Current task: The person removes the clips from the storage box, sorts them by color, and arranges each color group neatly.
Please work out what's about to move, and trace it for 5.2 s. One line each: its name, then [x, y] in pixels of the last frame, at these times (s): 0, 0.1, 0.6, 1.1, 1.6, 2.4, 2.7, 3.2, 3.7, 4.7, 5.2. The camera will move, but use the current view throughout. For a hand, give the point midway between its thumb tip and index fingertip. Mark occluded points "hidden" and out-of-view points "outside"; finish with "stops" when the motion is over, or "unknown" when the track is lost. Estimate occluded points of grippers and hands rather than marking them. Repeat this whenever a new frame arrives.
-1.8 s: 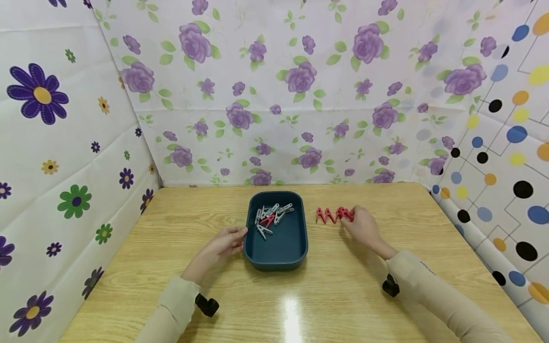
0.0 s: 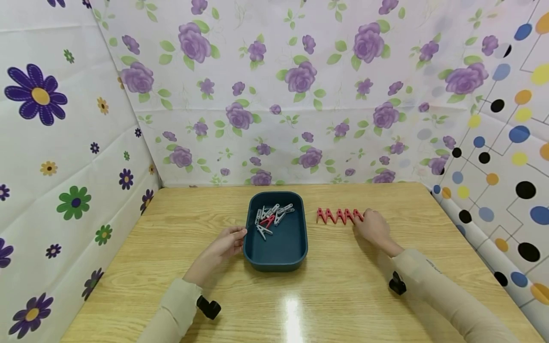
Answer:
right hand: [354, 220] [355, 219] [349, 213] [337, 207] [327, 205] [313, 201] [308, 201] [298, 202] [286, 202] [273, 217] [265, 226]

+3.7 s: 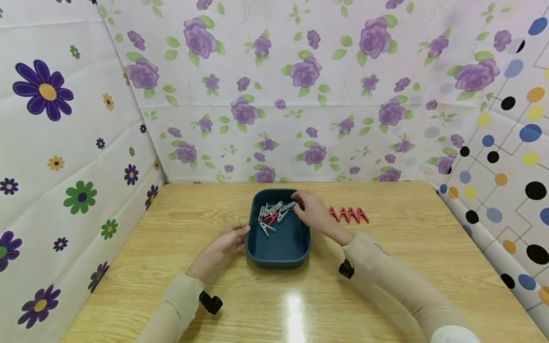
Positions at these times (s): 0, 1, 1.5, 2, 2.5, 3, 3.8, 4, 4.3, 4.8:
red clothespin: [273, 217] [273, 217] [268, 219] [273, 221] [273, 224] [273, 224] [278, 205] [279, 203] [285, 200] [297, 197]
right hand: [290, 200] [276, 215] [268, 223] [274, 229] [273, 226] [276, 228] [279, 208] [280, 206] [285, 203] [296, 201]

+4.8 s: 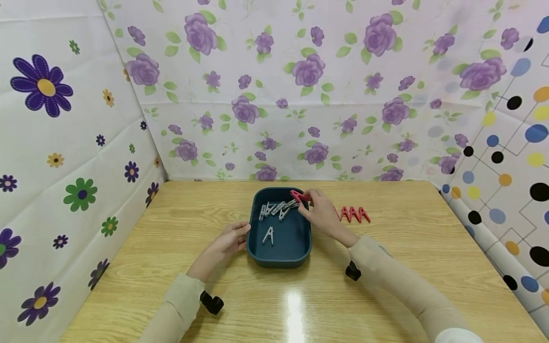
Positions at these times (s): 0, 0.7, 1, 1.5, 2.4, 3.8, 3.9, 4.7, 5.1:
red clothespin: [298, 196] [315, 196] [321, 198] [334, 201] [350, 206] [375, 213] [374, 213] hidden hidden
right hand: [298, 200] [313, 199] [319, 201] [330, 206] [346, 210] [368, 218] [368, 218] [358, 201] [345, 198]

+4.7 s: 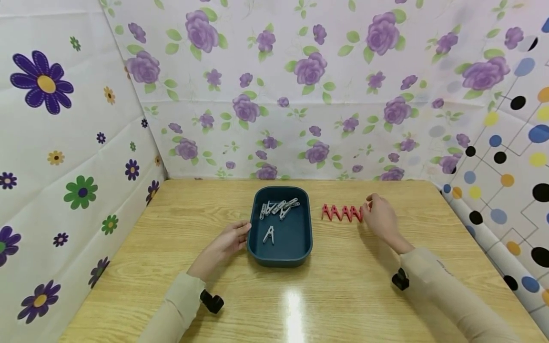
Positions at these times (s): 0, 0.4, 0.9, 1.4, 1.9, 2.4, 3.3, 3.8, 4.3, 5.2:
gray clothespin: [269, 233] [269, 233] [269, 233] [269, 233] [269, 233] [269, 233] [269, 233] [271, 234] [273, 224] [288, 201]
right hand: [359, 201] [346, 197] [328, 198] [308, 197] [291, 207] [279, 219] [273, 238] [273, 238] [276, 229] [288, 207]

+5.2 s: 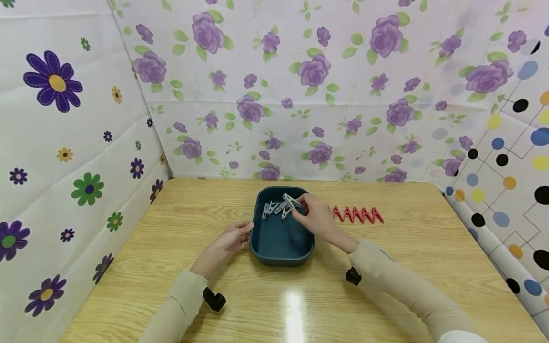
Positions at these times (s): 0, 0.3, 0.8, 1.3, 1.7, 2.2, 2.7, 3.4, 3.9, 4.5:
gray clothespin: [291, 201] [302, 201] [317, 206] [326, 211] [328, 217] [330, 226] stops
right hand: [291, 207] [299, 206] [314, 210] [322, 217] [325, 224] [327, 233] [327, 235] [323, 214] [315, 209] [303, 197]

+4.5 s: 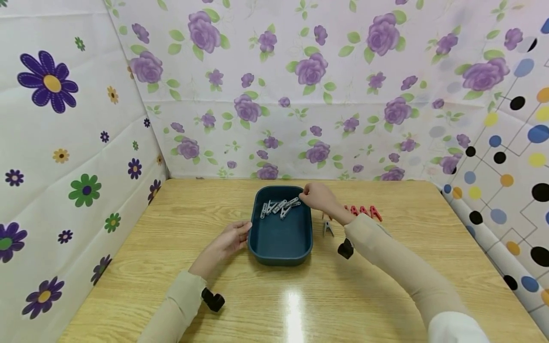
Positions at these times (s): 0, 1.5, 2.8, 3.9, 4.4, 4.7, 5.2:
gray clothespin: [280, 206] [275, 209] [276, 205] [290, 203] [294, 202] [295, 203] [302, 205]
right hand: [301, 196] [280, 205] [280, 205] [289, 203] [293, 203] [294, 205] [301, 207]

